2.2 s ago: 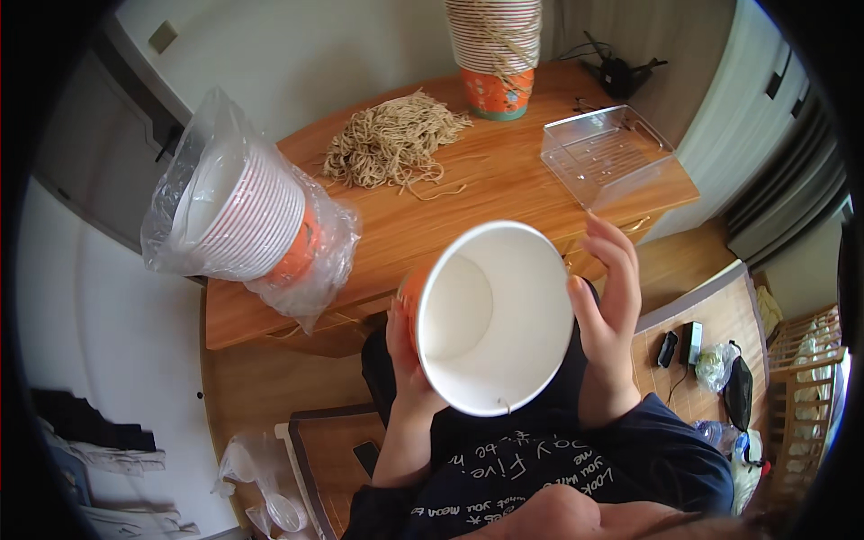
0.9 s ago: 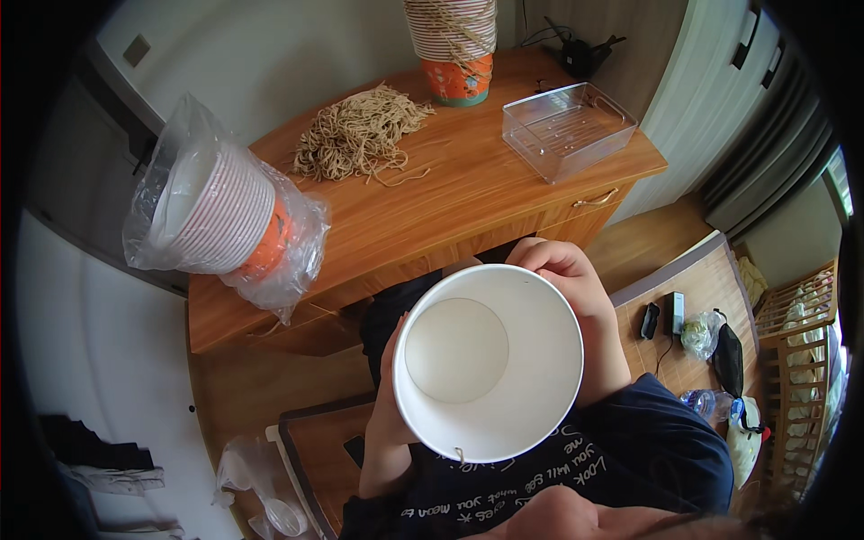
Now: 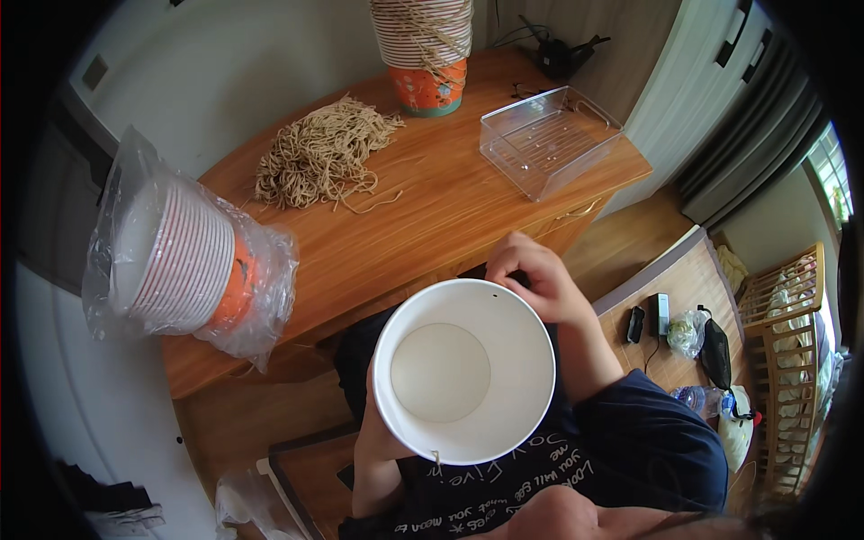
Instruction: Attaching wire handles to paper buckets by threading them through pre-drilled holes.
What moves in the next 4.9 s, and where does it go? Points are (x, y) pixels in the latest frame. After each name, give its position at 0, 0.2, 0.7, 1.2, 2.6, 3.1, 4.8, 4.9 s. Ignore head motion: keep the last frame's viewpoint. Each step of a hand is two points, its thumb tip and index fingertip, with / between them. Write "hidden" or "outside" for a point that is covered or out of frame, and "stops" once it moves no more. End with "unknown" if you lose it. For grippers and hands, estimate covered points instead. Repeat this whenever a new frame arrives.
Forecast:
orange paper bucket with white inside: (464, 371) (456, 363) (449, 354) (405, 311) (370, 252) stops
tan twine handle: (436, 459) (444, 443) (453, 427) (480, 411) (426, 282) (455, 267) (476, 253) (478, 253)
left hand: (459, 432)/(411, 325) (462, 431)/(407, 337) (455, 413)/(398, 342) (428, 359)/(361, 363) (468, 357)/(503, 361) (418, 334)/(454, 286) (359, 401)/(397, 401) (370, 399)/(404, 406)
right hand: (496, 280)/(497, 278) (549, 174)/(551, 171) (564, 128)/(568, 124) (490, 463)/(485, 459) (438, 304)/(441, 304) (462, 298)/(462, 291) (490, 251)/(490, 249) (490, 252)/(492, 247)

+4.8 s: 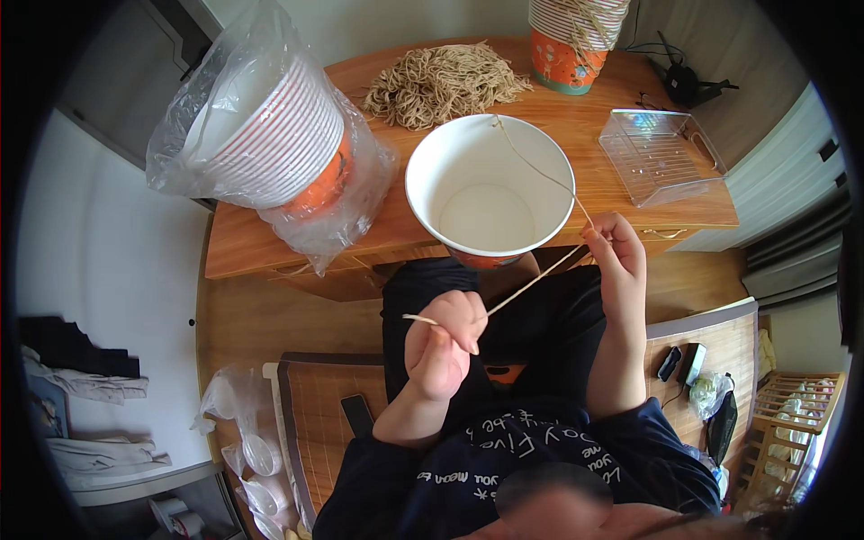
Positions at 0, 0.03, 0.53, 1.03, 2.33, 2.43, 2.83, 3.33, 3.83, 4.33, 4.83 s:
tan twine handle: (587, 229) (589, 230) (567, 229) (564, 225) (575, 199) (575, 197) (577, 196) (513, 139) (512, 141) (566, 184) (570, 187)
left hand: (433, 330)/(466, 343) (446, 331)/(470, 351) (521, 335)/(508, 355) (516, 334)/(503, 354) (480, 283)/(482, 285) (478, 277)/(478, 280) (480, 271)/(478, 276) (483, 268)/(478, 270) (488, 265)/(481, 265) (471, 287)/(472, 279) (483, 274)/(479, 268)
right hand: (590, 234)/(591, 233) (590, 235)/(593, 231) (542, 328)/(541, 290) (537, 318)/(538, 293) (516, 304)/(525, 272) (518, 304)/(526, 271) (521, 305)/(525, 277) (524, 223)/(507, 210) (496, 242)/(470, 230) (515, 294)/(500, 274) (498, 294)/(507, 283)

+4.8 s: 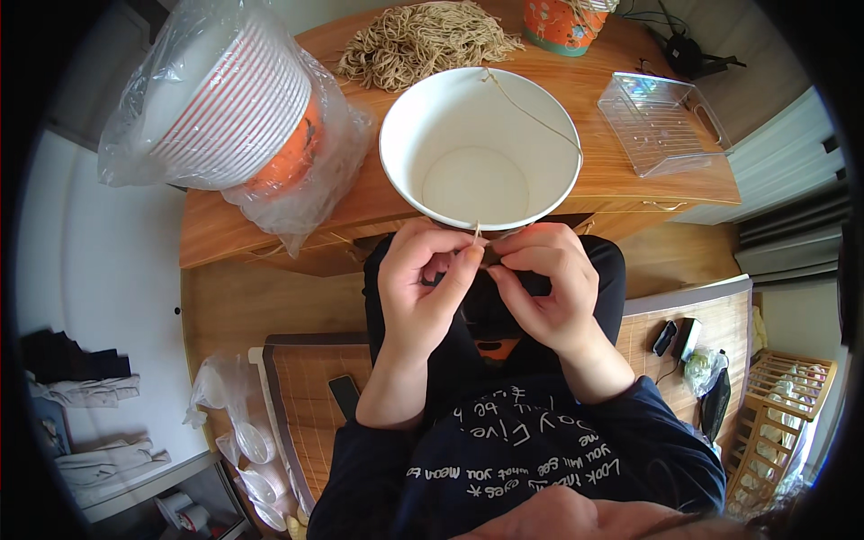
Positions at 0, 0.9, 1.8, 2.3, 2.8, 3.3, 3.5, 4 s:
tan twine handle: (576, 151) (575, 136) (574, 136) (575, 137) (555, 166) stops
left hand: (475, 249)/(471, 242) (469, 228)/(474, 222) (483, 239)/(490, 236) (485, 238)/(482, 222) (490, 243)/(481, 230) (491, 243)/(479, 230) (488, 242)/(477, 228) (492, 254)/(485, 236)
right hand: (493, 271)/(504, 260) (505, 258)/(518, 230) (493, 259)/(515, 218) (515, 260)/(545, 241) (498, 269)/(518, 253) (506, 247)/(526, 221) (503, 243)/(523, 220) (499, 244)/(526, 218)

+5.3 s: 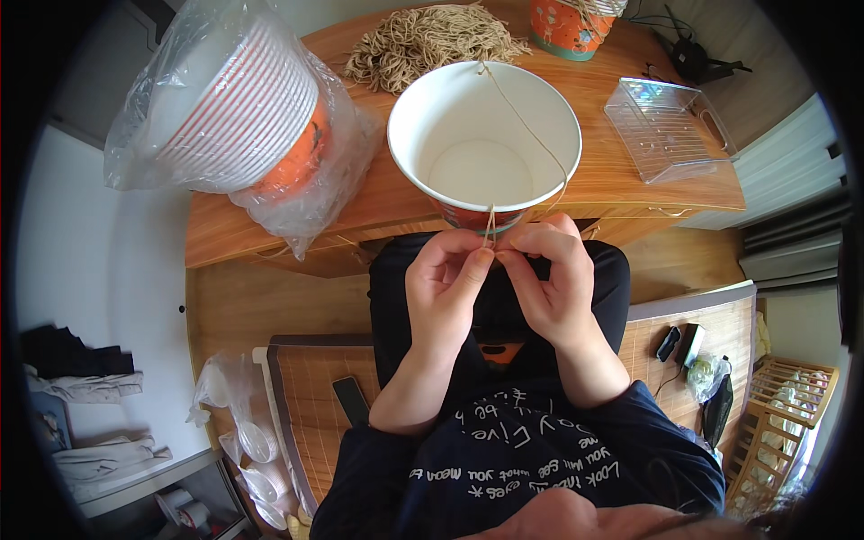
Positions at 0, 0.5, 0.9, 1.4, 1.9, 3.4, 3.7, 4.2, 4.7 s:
left hand: (486, 254)/(480, 242) (475, 251)/(464, 241) (477, 244)/(464, 237) (478, 240)/(467, 235) (473, 236)/(462, 228) (480, 251)/(470, 244) (477, 248)/(468, 239) stops
right hand: (495, 257)/(514, 237) (501, 249)/(526, 232) (495, 241)/(524, 219) (493, 229)/(535, 203) (500, 235)/(519, 228) (497, 248)/(504, 236) (499, 251)/(515, 262) (501, 242)/(540, 269) (499, 242)/(507, 238)

